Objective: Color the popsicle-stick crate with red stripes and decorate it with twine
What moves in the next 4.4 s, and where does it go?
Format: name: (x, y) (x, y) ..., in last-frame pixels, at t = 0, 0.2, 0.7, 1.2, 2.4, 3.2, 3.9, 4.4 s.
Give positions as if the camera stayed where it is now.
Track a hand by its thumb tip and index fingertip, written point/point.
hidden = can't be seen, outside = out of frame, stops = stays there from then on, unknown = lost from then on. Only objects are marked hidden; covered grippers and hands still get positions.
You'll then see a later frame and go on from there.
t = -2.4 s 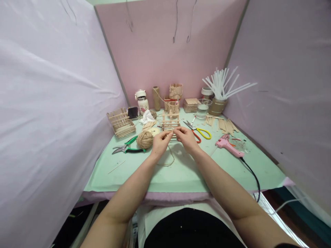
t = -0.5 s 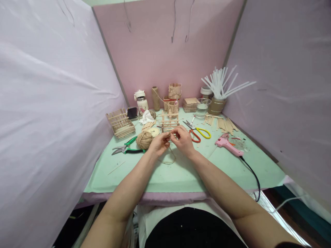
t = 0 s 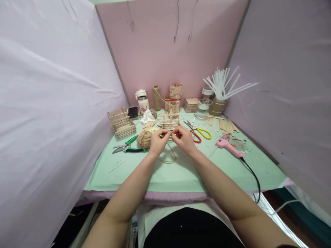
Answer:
left hand: (171, 133)/(171, 134) (171, 132)/(170, 134) (172, 131)/(170, 132) (173, 136)/(172, 136) (171, 135)/(174, 133) (178, 140)/(178, 140) (173, 133)/(172, 135) (172, 132)/(171, 133)
right hand: (173, 134)/(174, 136) (173, 134)/(172, 136) (174, 131)/(174, 133) (177, 128)/(177, 130) (175, 130)/(175, 133) (177, 127)/(178, 131) (174, 131)/(173, 133) (173, 130)/(172, 133)

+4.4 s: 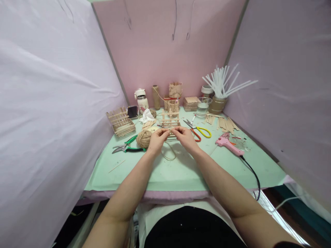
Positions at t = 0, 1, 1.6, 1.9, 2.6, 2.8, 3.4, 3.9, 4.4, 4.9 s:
left hand: (171, 131)/(170, 133) (175, 136)/(174, 136) (170, 133)/(171, 132) (172, 131)/(172, 131) (172, 132)/(173, 133) (170, 132)/(171, 133) stops

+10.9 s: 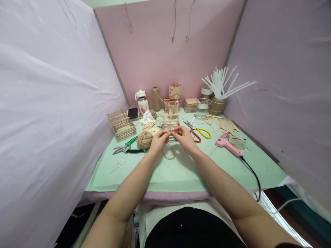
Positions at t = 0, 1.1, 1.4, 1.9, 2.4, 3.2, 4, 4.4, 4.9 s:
right hand: (172, 132)/(175, 130) (174, 132)/(172, 133) (172, 134)/(171, 136) (173, 131)/(173, 133) (175, 130)/(176, 132) (173, 128)/(175, 131) (171, 134)/(170, 134) (172, 133)/(171, 135) (172, 130)/(173, 133)

